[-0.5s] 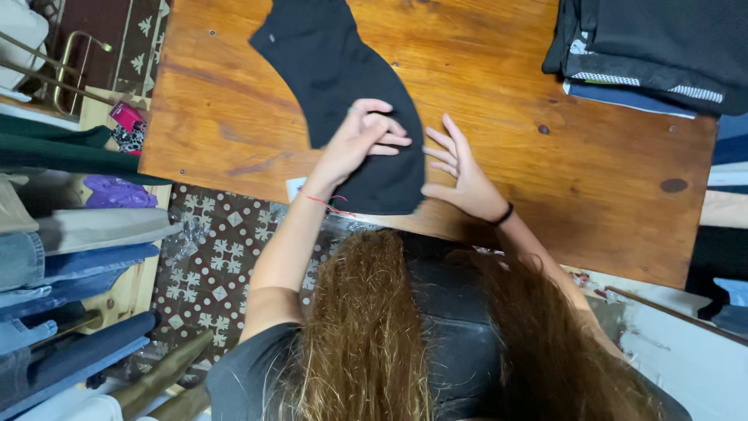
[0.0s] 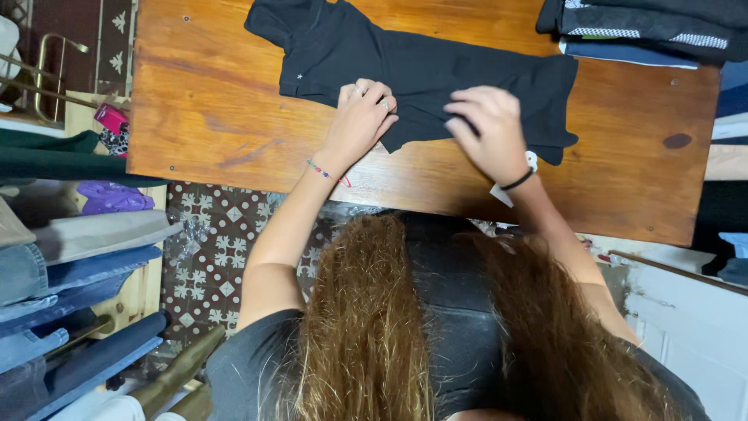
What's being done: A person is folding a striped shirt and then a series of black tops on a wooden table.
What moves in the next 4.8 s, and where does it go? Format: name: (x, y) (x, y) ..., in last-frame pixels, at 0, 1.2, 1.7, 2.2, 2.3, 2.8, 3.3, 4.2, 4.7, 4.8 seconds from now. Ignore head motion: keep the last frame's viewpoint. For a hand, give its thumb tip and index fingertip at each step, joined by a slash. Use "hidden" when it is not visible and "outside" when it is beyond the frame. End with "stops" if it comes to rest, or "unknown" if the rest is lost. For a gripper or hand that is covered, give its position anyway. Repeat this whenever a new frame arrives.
black top with a paper tag: (418, 84) (429, 95) (424, 109) (421, 117) (422, 123) (423, 128) (428, 122) (423, 131) (427, 107) (421, 108)
left hand: (407, 120)/(399, 112) (175, 71)/(198, 52) unknown

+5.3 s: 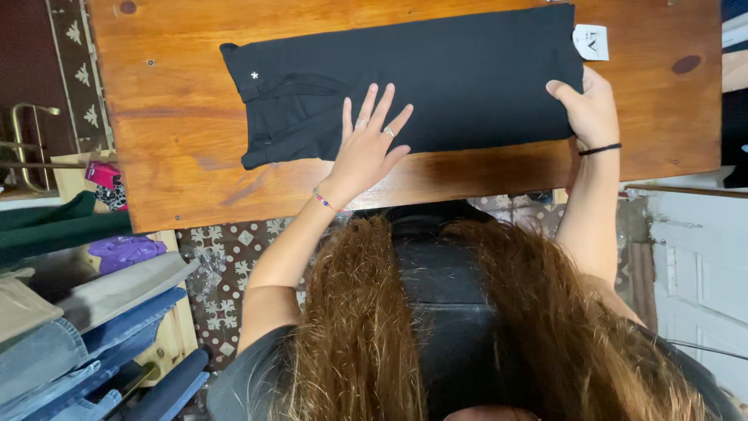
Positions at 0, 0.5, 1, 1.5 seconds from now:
black top with a paper tag: (411, 89) (384, 108) (379, 105) (369, 110)
left hand: (410, 155)/(413, 115) (432, 168)/(427, 134) (405, 80)/(420, 46) (417, 39)/(422, 50)
right hand: (551, 90)/(550, 80) (459, 132)/(460, 109) (407, 91)/(442, 35) (457, 68)/(444, 46)

